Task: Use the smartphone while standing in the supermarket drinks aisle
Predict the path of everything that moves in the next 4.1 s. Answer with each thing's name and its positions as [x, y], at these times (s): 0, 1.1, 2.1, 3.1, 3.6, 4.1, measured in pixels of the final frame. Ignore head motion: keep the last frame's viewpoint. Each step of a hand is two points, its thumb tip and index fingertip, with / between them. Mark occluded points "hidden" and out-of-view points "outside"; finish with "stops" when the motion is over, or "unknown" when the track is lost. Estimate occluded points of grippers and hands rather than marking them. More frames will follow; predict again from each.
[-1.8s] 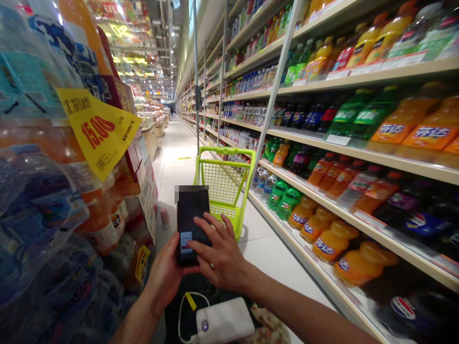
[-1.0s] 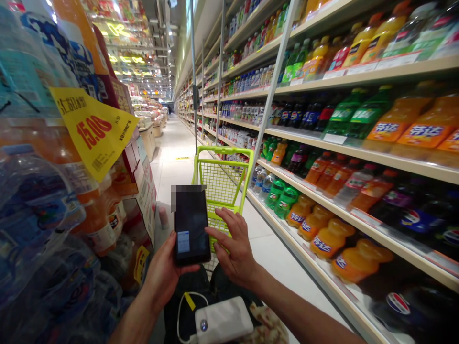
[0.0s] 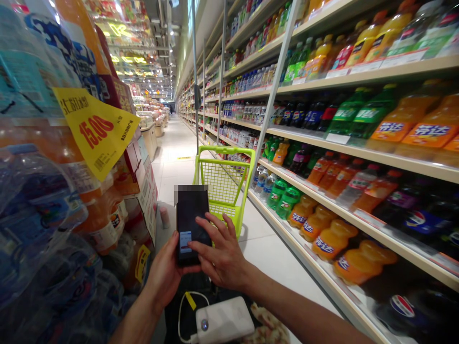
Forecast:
black smartphone: [193, 225] [189, 216] [187, 207] [184, 209] [187, 208] [188, 209]
left hand: [181, 226]/[190, 226] [179, 216]/[189, 214] [181, 205]/[187, 205] [177, 209]/[185, 209] [179, 208]/[187, 209] [180, 208]/[188, 209]

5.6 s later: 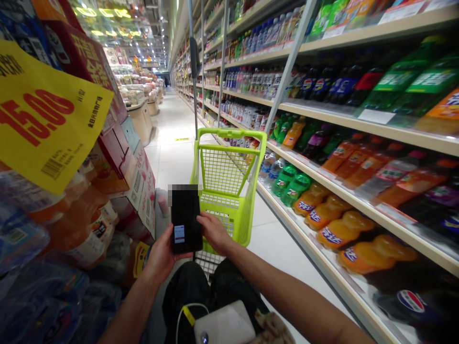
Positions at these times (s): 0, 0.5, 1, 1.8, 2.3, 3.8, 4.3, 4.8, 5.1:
right hand: [196, 212]/[194, 211] [193, 222]/[190, 213] [194, 223]/[192, 213] [194, 239]/[191, 221] [194, 239]/[191, 220] [184, 241]/[194, 205] [189, 240]/[190, 208] [203, 201]/[198, 213] [196, 223]/[193, 212]

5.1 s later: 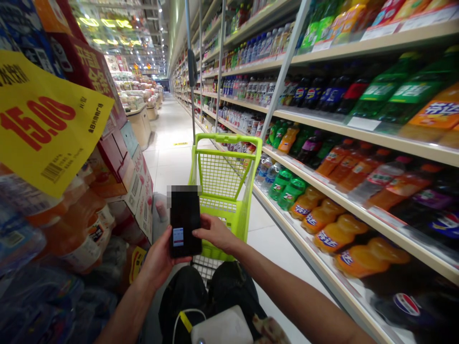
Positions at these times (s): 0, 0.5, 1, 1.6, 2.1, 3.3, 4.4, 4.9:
right hand: [193, 225]/[190, 215] [193, 240]/[188, 221] [190, 234]/[187, 213] [184, 244]/[189, 214] [188, 239]/[192, 209] [188, 228]/[187, 219] [188, 235]/[197, 203] [188, 227]/[187, 214]

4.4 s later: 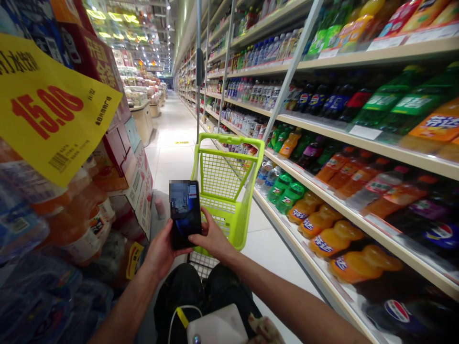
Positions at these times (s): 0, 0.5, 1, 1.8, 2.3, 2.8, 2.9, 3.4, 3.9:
right hand: [189, 231]/[198, 200] [190, 223]/[189, 210] [188, 222]/[188, 207] [191, 220]/[190, 209] [194, 242]/[190, 219] [195, 243]/[190, 220] [194, 244]/[190, 220] [184, 240]/[192, 216] [190, 237]/[191, 215]

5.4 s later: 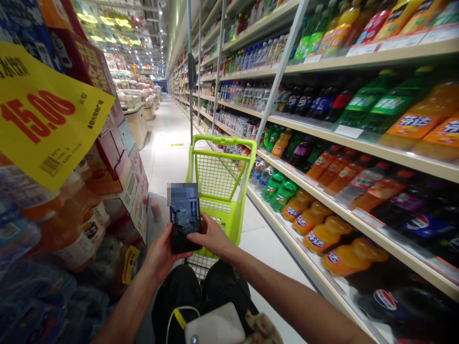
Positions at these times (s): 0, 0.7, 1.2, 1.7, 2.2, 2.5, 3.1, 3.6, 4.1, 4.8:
black smartphone: [185, 219] [188, 223] [186, 221] [185, 221] [185, 224] [186, 227] [187, 231] [186, 232] stops
left hand: [176, 218]/[187, 215] [178, 221]/[187, 219] [176, 218]/[187, 217] [175, 219]/[185, 218] [176, 221]/[186, 220] [177, 224]/[188, 223] [177, 229]/[189, 229] stops
right hand: [188, 230]/[189, 210] [189, 233]/[188, 210] [188, 245]/[188, 214] [194, 229]/[190, 217] [192, 227]/[192, 220] [191, 229]/[193, 221] [192, 234]/[193, 224] [192, 235]/[191, 225] unknown

